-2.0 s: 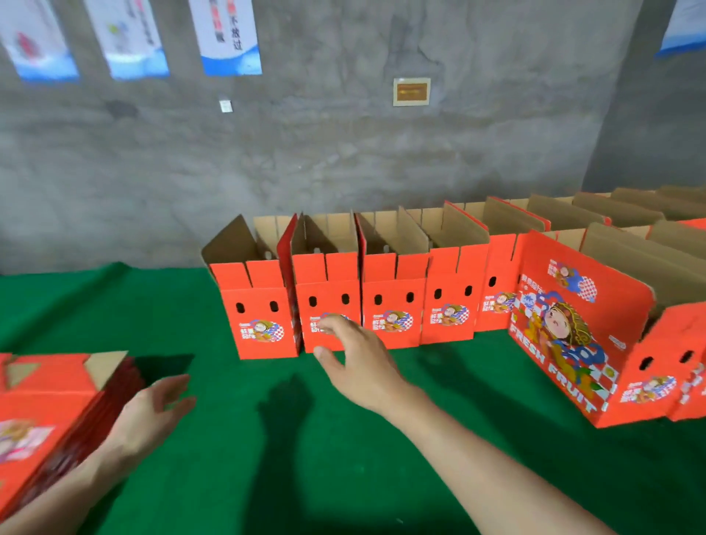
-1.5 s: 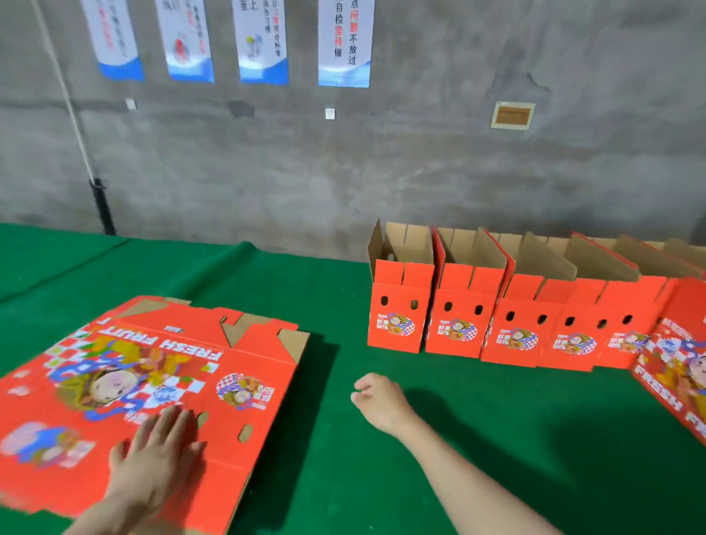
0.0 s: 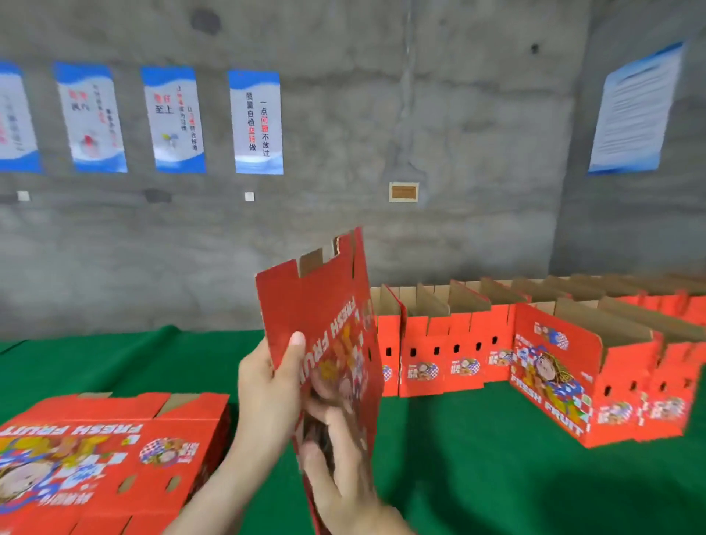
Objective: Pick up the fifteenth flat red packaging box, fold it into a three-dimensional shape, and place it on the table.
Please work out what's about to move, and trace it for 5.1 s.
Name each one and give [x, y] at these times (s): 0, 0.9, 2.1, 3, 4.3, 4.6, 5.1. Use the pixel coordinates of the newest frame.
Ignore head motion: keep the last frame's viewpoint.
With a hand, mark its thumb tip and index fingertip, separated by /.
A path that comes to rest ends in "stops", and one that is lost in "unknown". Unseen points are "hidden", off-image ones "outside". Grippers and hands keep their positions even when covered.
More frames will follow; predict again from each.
red fresh fruit cardboard box: [329, 353] [367, 453] [377, 499] [374, 491] [375, 492] [373, 499] [371, 501]
left hand: [297, 334]/[315, 344] [281, 376]/[285, 378] [248, 422]/[266, 409] [302, 446]/[267, 396] [299, 412]/[310, 364] [326, 395]/[316, 412] [336, 435]/[322, 388]
right hand: [305, 426]/[291, 394] [415, 378]/[426, 383] [466, 389]/[452, 414] [444, 428]/[457, 400] [430, 400]/[423, 411] [429, 385]/[424, 384] [398, 420]/[407, 380]

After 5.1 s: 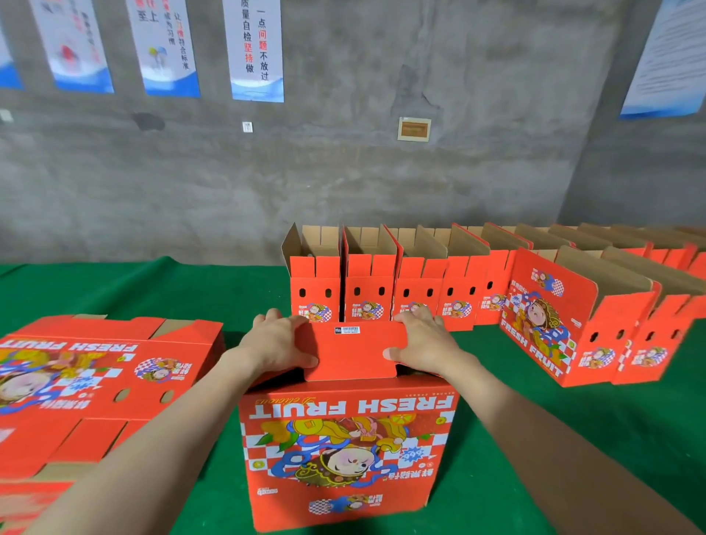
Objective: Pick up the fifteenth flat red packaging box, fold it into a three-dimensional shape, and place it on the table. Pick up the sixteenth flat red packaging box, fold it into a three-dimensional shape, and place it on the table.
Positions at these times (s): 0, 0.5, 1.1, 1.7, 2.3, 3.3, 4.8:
red fresh fruit cardboard box: [347, 419] [347, 421] [340, 361] [351, 343] [433, 373] [528, 323] [530, 317]
red fresh fruit cardboard box: [83, 386] [83, 386] [83, 386] [83, 386] [83, 386] [83, 386] [81, 451]
left hand: [318, 361]/[308, 317] [281, 309]/[264, 296] [236, 297]/[268, 323] [261, 390]/[276, 358] [414, 350]/[406, 304] [435, 340]/[438, 337] [147, 437]/[131, 402]
right hand: [381, 351]/[394, 315] [410, 310]/[417, 302] [433, 341]/[421, 363] [424, 413]/[426, 358] [433, 441]/[434, 418] [524, 347]/[537, 346] [256, 436]/[261, 439]

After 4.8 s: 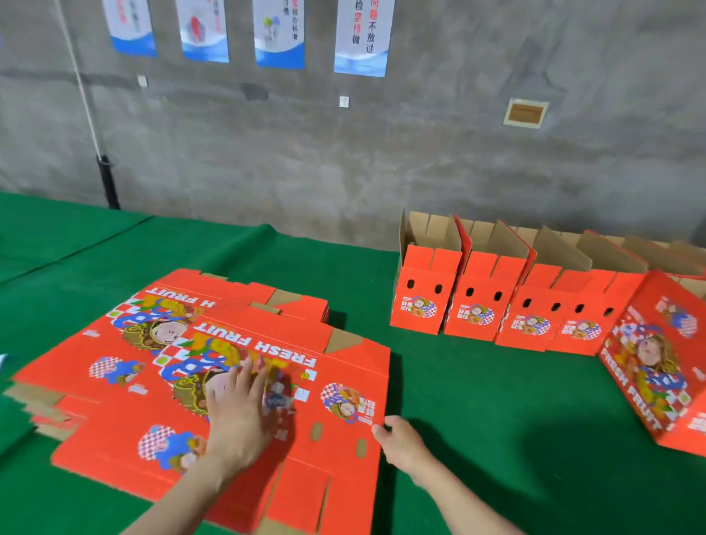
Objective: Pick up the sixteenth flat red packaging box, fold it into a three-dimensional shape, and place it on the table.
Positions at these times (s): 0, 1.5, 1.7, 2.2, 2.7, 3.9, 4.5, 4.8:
red fresh fruit cardboard box: [237, 414] outside outside hidden hidden outside outside outside
left hand: [278, 407]/[263, 369] [391, 326]/[398, 317] [361, 300]/[417, 332] [405, 319]/[412, 300] [402, 342]/[439, 346] [450, 381]/[475, 303] [457, 357]/[474, 305] [455, 354]/[480, 294]
right hand: [373, 429]/[374, 432] [577, 357]/[563, 346] [603, 353]/[582, 345] [697, 381]/[656, 380] outside/[699, 436] [636, 411]/[589, 336] [624, 412]/[650, 333] [638, 396]/[622, 383]

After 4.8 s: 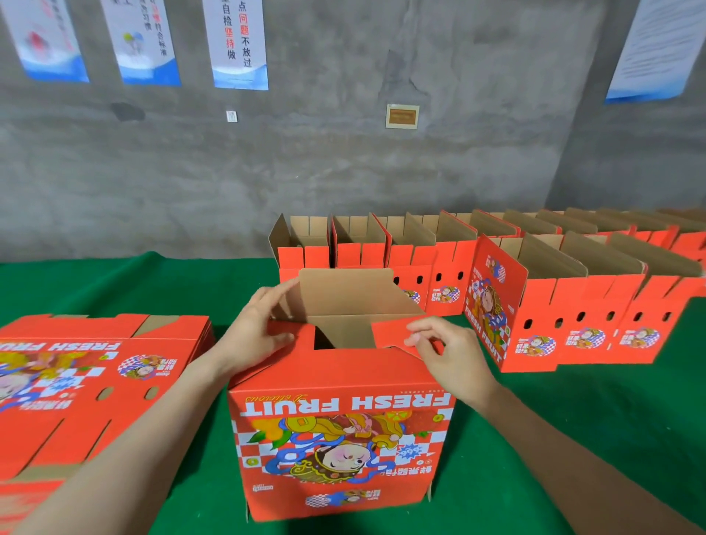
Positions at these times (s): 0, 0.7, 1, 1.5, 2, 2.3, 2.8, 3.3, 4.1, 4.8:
red fresh fruit cardboard box: [342, 406] [344, 417] [343, 418] [346, 420] [345, 417] [341, 345] [340, 326] [352, 378] [403, 364] [435, 337]
left hand: [289, 336]/[298, 279] [317, 354]/[307, 307] [317, 357]/[308, 310] [288, 317]/[283, 294] [271, 316]/[271, 332] [236, 273]/[233, 299] [243, 373]/[251, 330] [308, 358]/[300, 355] [353, 326]/[356, 309] [382, 311]/[392, 301]
right hand: [418, 335]/[408, 327] [386, 350]/[396, 312] [385, 352]/[397, 313] [403, 327]/[402, 309] [421, 315]/[431, 329] [453, 265]/[414, 278] [421, 326]/[413, 319] [398, 404]/[418, 365] [432, 397]/[439, 364] [424, 398]/[440, 392]

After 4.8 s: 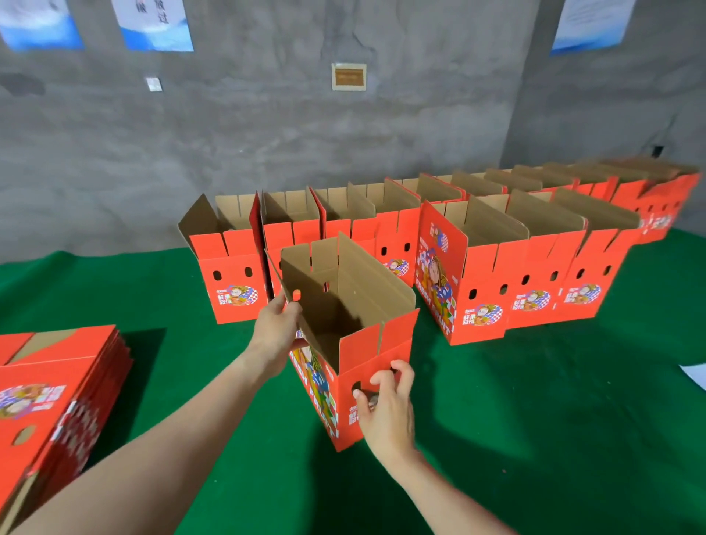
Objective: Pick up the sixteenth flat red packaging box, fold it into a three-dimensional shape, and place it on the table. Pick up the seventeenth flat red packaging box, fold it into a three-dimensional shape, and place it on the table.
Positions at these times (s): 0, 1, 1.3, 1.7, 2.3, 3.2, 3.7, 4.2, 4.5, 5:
red fresh fruit cardboard box: [344, 336] [450, 266] [461, 265] [477, 260] [487, 258] [483, 268] stops
red fresh fruit cardboard box: [39, 397] [39, 397] [39, 397] [39, 397] [39, 397] [39, 397] outside outside outside [35, 409]
left hand: [298, 304]/[311, 290] [432, 259]/[446, 248] [449, 262]/[448, 253] [451, 266]/[457, 266] [453, 256]/[457, 245] [237, 327]/[234, 315] outside outside outside outside
right hand: [357, 395]/[374, 386] [446, 311]/[463, 305] [458, 312]/[477, 307] [465, 317]/[484, 313] [439, 318]/[429, 299] [311, 301]/[302, 288] [187, 366]/[190, 343] [160, 387]/[151, 400] [229, 300]/[217, 310] [250, 280]/[258, 253]

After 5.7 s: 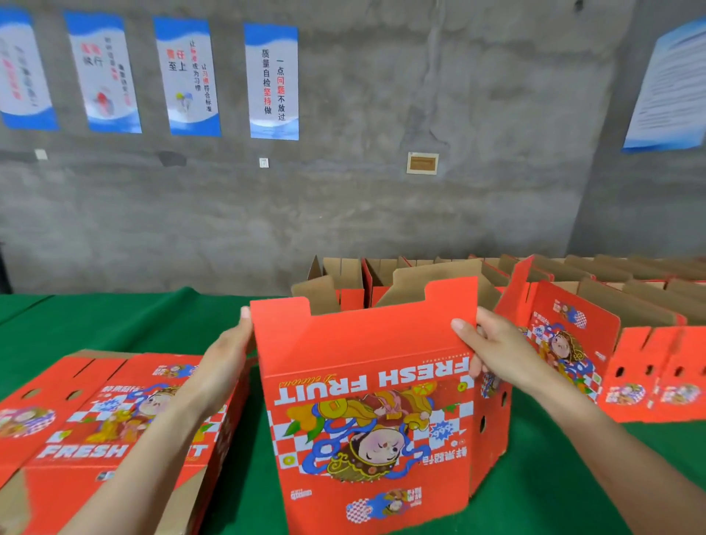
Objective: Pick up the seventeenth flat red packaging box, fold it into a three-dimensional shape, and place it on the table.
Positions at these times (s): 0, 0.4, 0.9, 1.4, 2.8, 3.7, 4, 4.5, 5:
red fresh fruit cardboard box: [377, 408] [393, 418] [411, 452] [404, 463] [385, 451] [386, 459] [387, 463] [386, 466] [386, 472]
left hand: [247, 304]/[285, 320] [307, 358]/[306, 340] [282, 382]/[289, 373] [308, 394]/[274, 350] [328, 378]/[329, 335] [348, 378]/[326, 376] [350, 395]/[326, 358] [349, 379]/[323, 350] [287, 381]/[300, 398]
right hand: [449, 319]/[446, 325] [478, 322]/[464, 321] [484, 353]/[520, 395] [464, 380]/[478, 353] [477, 347]/[503, 308] [418, 370]/[415, 351] [413, 385]/[414, 353] [411, 370]/[414, 355] [462, 411]/[456, 440]

